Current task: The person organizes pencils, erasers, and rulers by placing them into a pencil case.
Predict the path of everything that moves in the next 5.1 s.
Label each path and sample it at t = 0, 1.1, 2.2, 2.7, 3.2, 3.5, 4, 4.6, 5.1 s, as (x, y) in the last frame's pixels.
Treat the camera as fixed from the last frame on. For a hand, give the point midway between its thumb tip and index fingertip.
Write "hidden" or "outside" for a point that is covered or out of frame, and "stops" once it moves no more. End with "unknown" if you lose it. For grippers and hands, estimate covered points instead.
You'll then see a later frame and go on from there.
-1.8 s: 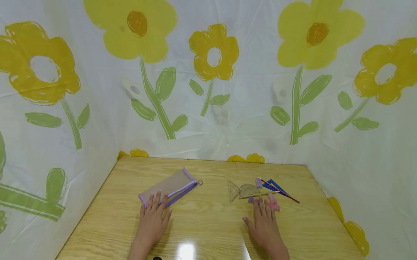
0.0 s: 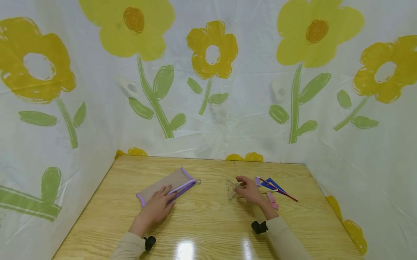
mesh pencil case with purple trim: (166, 188) (168, 188) (178, 188) (180, 185) (180, 185) (180, 185) (181, 183) (183, 182) (184, 182)
clear triangle ruler: (231, 188) (231, 188) (230, 189) (230, 189) (230, 187) (230, 187) (229, 186) (226, 181) (219, 176)
left hand: (174, 199) (175, 192) (174, 183) (175, 180) (175, 180) (174, 180) (175, 178) stops
right hand: (235, 184) (229, 185) (227, 189) (227, 189) (226, 186) (225, 185) (225, 183) (220, 179) (212, 173)

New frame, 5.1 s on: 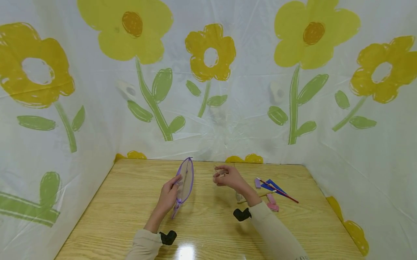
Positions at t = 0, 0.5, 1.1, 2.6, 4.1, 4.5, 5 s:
clear triangle ruler: (219, 178) (212, 173) (204, 168) (195, 172) (189, 180) stops
right hand: (212, 175) (205, 171) (200, 167) (195, 170) (210, 179) (223, 184) (240, 187)

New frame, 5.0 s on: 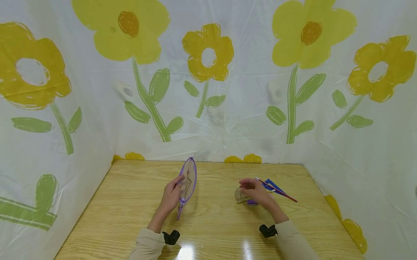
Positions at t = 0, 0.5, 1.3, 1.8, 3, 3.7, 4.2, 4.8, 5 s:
clear protractor: (241, 194) (241, 194) (243, 193) (243, 193) (241, 191) (241, 188) (241, 184) (239, 185) (236, 184)

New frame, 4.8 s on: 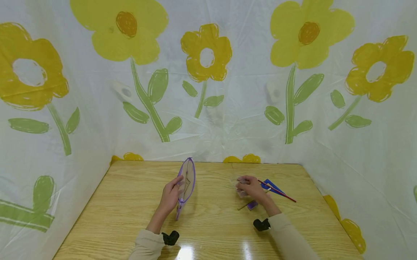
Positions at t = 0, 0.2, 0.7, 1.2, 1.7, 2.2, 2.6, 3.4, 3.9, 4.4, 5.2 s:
clear protractor: (237, 185) (234, 184) (225, 182) (218, 181) (214, 179) (209, 177) (206, 175) (198, 170) (194, 171) (190, 174) hidden
right hand: (236, 184) (233, 183) (224, 181) (217, 180) (212, 177) (208, 175) (205, 172) (197, 168) (194, 168) (192, 170) (200, 172)

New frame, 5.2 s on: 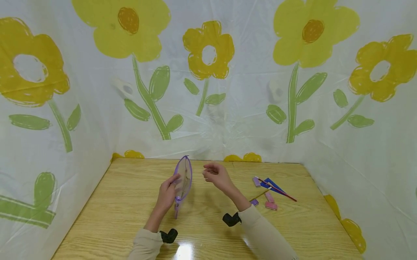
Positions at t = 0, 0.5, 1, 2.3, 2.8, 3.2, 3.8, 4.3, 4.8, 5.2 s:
thin yellow pencil: (255, 198) (255, 198) (255, 198) (255, 198) (254, 198) (254, 196) (250, 187) (251, 190) (252, 186) (253, 185)
right hand: (201, 171) (218, 182) (232, 187) (254, 194) (255, 192) (253, 192) (250, 187) (249, 189) (249, 186) (250, 184)

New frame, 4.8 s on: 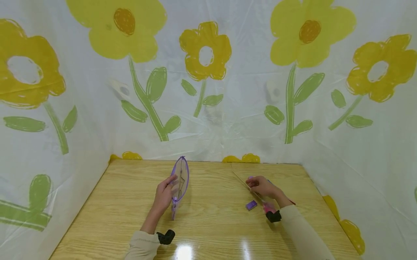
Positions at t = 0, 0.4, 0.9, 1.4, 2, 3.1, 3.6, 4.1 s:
thin yellow pencil: (249, 188) (250, 187) (248, 184) (248, 180) (247, 178) (234, 181) (226, 181) (219, 178)
right hand: (248, 187) (248, 185) (247, 184) (247, 177) (246, 176) (232, 179) (225, 180) (218, 176)

